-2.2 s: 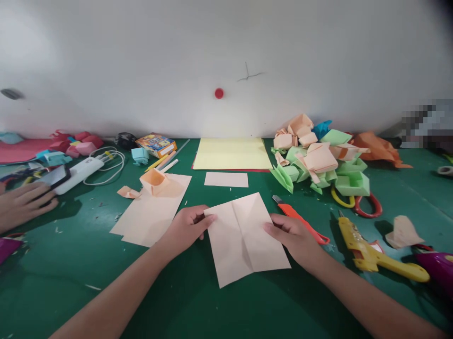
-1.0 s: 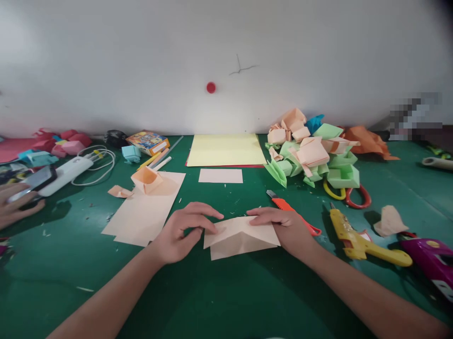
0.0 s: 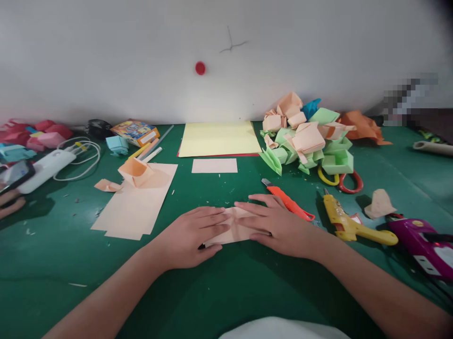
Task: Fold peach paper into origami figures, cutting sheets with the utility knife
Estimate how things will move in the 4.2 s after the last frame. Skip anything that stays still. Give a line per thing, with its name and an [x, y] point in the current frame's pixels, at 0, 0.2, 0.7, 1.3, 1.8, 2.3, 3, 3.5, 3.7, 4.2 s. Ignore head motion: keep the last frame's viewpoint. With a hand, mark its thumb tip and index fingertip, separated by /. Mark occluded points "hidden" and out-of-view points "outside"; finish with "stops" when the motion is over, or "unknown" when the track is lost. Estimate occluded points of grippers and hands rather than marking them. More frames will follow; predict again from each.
creased square peach paper: [235, 224] [234, 224] [233, 226] [232, 227] [234, 226] [232, 226] [230, 226] [220, 234] [220, 233] [226, 228]
left hand: [219, 244]/[234, 229] [219, 244]/[233, 231] [219, 244]/[229, 236] [216, 245]/[219, 243] [212, 241]/[224, 237] [213, 236]/[218, 236] [223, 253]/[219, 222] [217, 248]/[220, 223] [210, 242]/[222, 222] [207, 244]/[219, 223]
right hand: [253, 234]/[236, 223] [255, 230]/[239, 224] [256, 235]/[239, 229] [255, 236]/[240, 230] [257, 236]/[242, 230] [256, 231]/[241, 229] [254, 230]/[242, 232] [222, 258]/[217, 224] [216, 266]/[215, 222] [237, 256]/[230, 218]

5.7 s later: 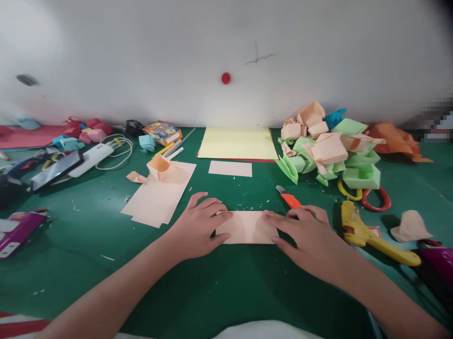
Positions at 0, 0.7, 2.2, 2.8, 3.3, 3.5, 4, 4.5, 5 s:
creased square peach paper: [248, 227] [246, 226] [245, 207] stops
left hand: [227, 233]/[233, 218] [230, 242]/[236, 204] [242, 241]/[249, 240] [235, 228]/[244, 229] [238, 230]/[248, 229] [241, 236]/[253, 233] [239, 236]/[251, 232] [238, 236]/[249, 231] [231, 236]/[240, 235]
right hand: [279, 235]/[263, 220] [270, 241]/[258, 213] [260, 247]/[251, 240] [261, 225]/[252, 228] [258, 226]/[246, 222] stops

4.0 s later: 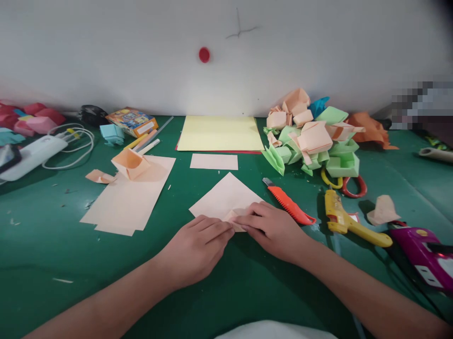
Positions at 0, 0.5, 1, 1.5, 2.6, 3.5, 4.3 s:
left hand: [225, 240]/[238, 233] [224, 240]/[236, 233] [216, 240]/[226, 237] [207, 239]/[219, 241] [209, 238]/[218, 243] [216, 246]/[224, 239] [219, 239]/[228, 234]
right hand: [245, 225]/[232, 221] [245, 226]/[231, 222] [245, 226]/[232, 222] [245, 226]/[232, 223] [250, 236]/[246, 240] [278, 212]/[257, 209] [259, 241]/[253, 244]

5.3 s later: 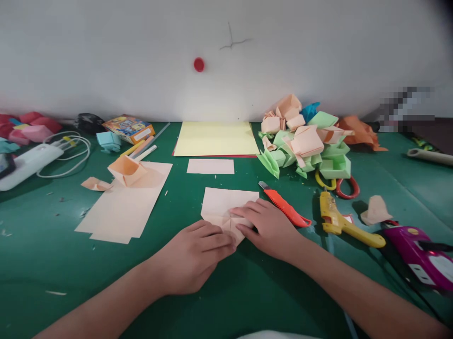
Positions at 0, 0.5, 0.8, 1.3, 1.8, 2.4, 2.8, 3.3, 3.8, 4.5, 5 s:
creased square peach paper: [229, 216] [228, 215] [229, 216] [229, 216] [229, 216] [229, 216] [230, 215] [230, 216] [230, 216] [237, 217] [240, 222]
left hand: [220, 257]/[239, 251] [219, 261]/[238, 255] [222, 253]/[236, 251] [224, 258]/[237, 255] [220, 260]/[236, 257] [211, 255]/[237, 254] [212, 257]/[237, 255] [216, 255]/[236, 254] [218, 254]/[232, 256] [219, 244]/[230, 244] [210, 233]/[218, 233]
right hand: [238, 224]/[230, 213] [240, 225]/[231, 214] [240, 225]/[231, 214] [239, 224]/[231, 213] [240, 225]/[232, 213] [239, 225]/[232, 214] [242, 226]/[233, 215] [253, 237]/[253, 245] [263, 220]/[272, 234] [275, 216]/[261, 217] [278, 244]/[255, 217]

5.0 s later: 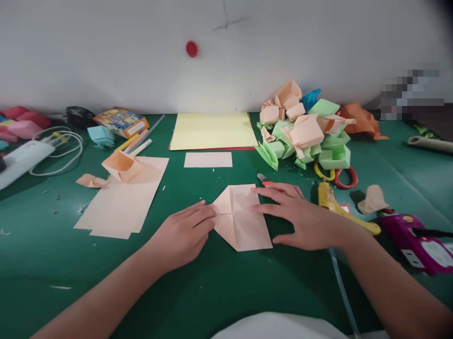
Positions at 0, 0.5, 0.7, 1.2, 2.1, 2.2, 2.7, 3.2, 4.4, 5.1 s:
left hand: [208, 226]/[216, 226] [210, 228]/[221, 224] [209, 227]/[221, 224] [217, 234]/[227, 229] [221, 262]/[243, 249] [221, 264]/[243, 250] [219, 267]/[247, 244] [214, 267]/[242, 255] [219, 263]/[246, 253] [221, 261]/[246, 254]
right hand: [276, 235]/[252, 210] [268, 233]/[251, 236] [258, 230]/[252, 233] [246, 218]/[247, 220] [248, 216]/[250, 219] [248, 216]/[250, 219] [247, 215]/[251, 219] [247, 216]/[252, 220] [246, 215]/[251, 219] [249, 228]/[239, 227]

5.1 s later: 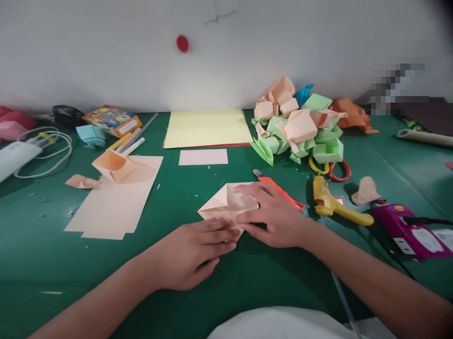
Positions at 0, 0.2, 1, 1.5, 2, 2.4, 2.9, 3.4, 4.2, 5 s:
left hand: [218, 258]/[243, 249] [218, 258]/[242, 249] [219, 257]/[241, 249] [216, 257]/[238, 249] [217, 253]/[233, 248] [202, 229]/[220, 230] [204, 225]/[216, 222] [204, 226]/[220, 222] [211, 233]/[228, 230] [221, 248]/[240, 238]
right hand: [245, 224]/[236, 223] [250, 231]/[237, 234] [266, 216]/[258, 222] [272, 201]/[259, 206] [267, 204]/[254, 208] [270, 212]/[250, 210] [266, 225]/[248, 220] [266, 223]/[251, 223] [241, 207]/[238, 211] [234, 206]/[233, 209]

